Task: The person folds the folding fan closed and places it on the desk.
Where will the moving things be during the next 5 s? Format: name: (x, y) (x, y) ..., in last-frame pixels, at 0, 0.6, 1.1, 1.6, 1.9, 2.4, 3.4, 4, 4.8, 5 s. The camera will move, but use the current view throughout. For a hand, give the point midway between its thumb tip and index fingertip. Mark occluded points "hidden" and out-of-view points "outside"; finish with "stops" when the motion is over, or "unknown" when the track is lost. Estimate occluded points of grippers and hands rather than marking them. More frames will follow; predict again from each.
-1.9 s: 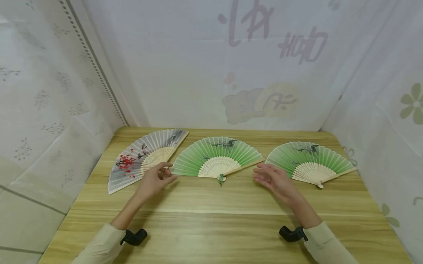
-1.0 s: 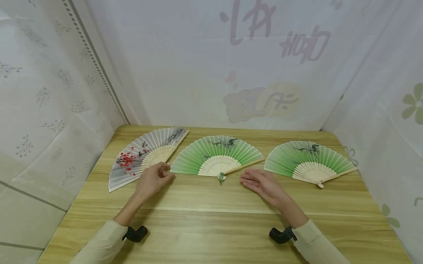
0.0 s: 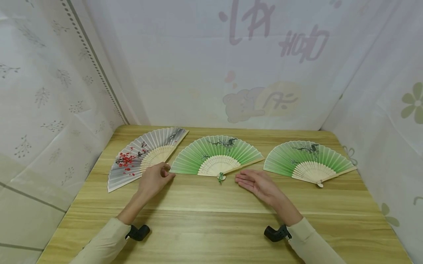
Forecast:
left hand: (166, 173) (166, 172) (166, 172) (166, 172) (167, 171) (167, 171) (167, 172) (168, 173) (171, 167) (171, 166)
right hand: (237, 173) (235, 174) (231, 174) (228, 173) (227, 173) (226, 171) (227, 172) (229, 172) (233, 168) (234, 169)

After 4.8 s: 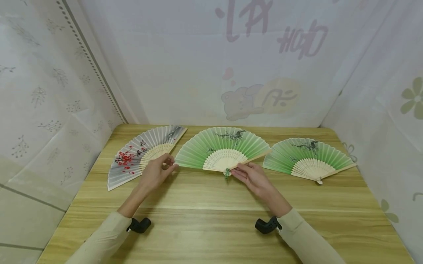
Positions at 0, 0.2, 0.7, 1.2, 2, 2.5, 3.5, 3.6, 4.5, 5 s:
green folding fan with tassel: (223, 149) (224, 150) (226, 148) (228, 143) (231, 135) (233, 136) (230, 140) (230, 141) (228, 144) (227, 145)
left hand: (170, 166) (170, 165) (172, 161) (171, 153) (171, 145) (175, 141) (178, 139) (179, 138) (185, 134) (188, 133)
right hand: (232, 166) (233, 167) (235, 167) (239, 166) (241, 158) (242, 159) (237, 162) (236, 162) (232, 164) (230, 165)

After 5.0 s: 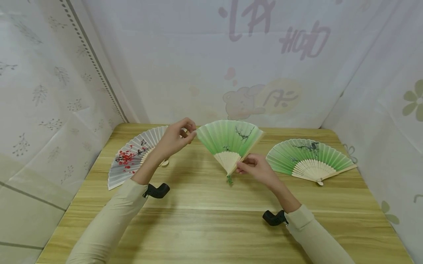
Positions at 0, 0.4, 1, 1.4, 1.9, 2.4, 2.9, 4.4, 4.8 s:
green folding fan with tassel: (229, 145) (228, 147) (229, 149) (229, 150) (228, 150) (226, 151) (227, 153) stops
left hand: (190, 133) (192, 132) (198, 131) (201, 130) (205, 129) (208, 129) (210, 129) (212, 131) (213, 132)
right hand: (232, 165) (230, 167) (230, 169) (229, 170) (227, 171) (225, 172) (224, 173) stops

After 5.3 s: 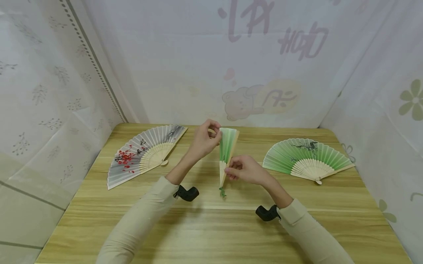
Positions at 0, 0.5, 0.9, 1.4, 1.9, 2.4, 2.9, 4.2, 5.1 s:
left hand: (215, 131) (211, 130) (209, 129) (212, 131) (213, 134) (214, 135) (215, 136) (215, 134) (221, 164)

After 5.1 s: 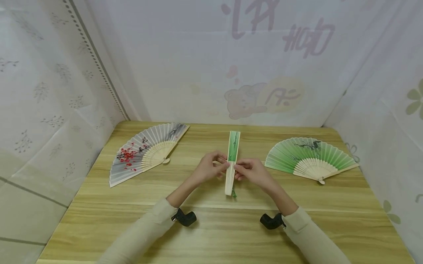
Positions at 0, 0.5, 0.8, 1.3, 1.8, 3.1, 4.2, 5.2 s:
left hand: (223, 163) (223, 164) (223, 163) (224, 165) (223, 166) (183, 161) (129, 174) (103, 188)
right hand: (228, 168) (229, 167) (228, 167) (229, 166) (228, 168) (216, 158) (182, 152) (169, 151)

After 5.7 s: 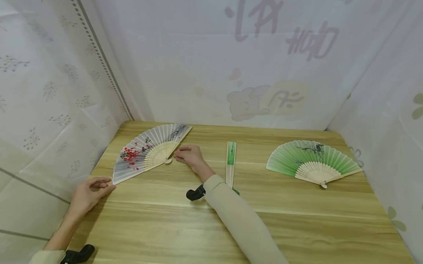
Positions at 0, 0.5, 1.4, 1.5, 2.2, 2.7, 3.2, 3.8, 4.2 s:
white-grey folding fan with red blossoms: (150, 147) (150, 147) (149, 148) (149, 147) (150, 138) (170, 125) (215, 119) (243, 127) (238, 131)
left hand: (105, 184) (105, 183) (105, 183) (105, 184) (107, 179) (118, 157) (156, 139) (184, 133) (181, 133)
right hand: (170, 151) (167, 150) (164, 152) (164, 152) (167, 146) (188, 140) (225, 140) (249, 153) (244, 155)

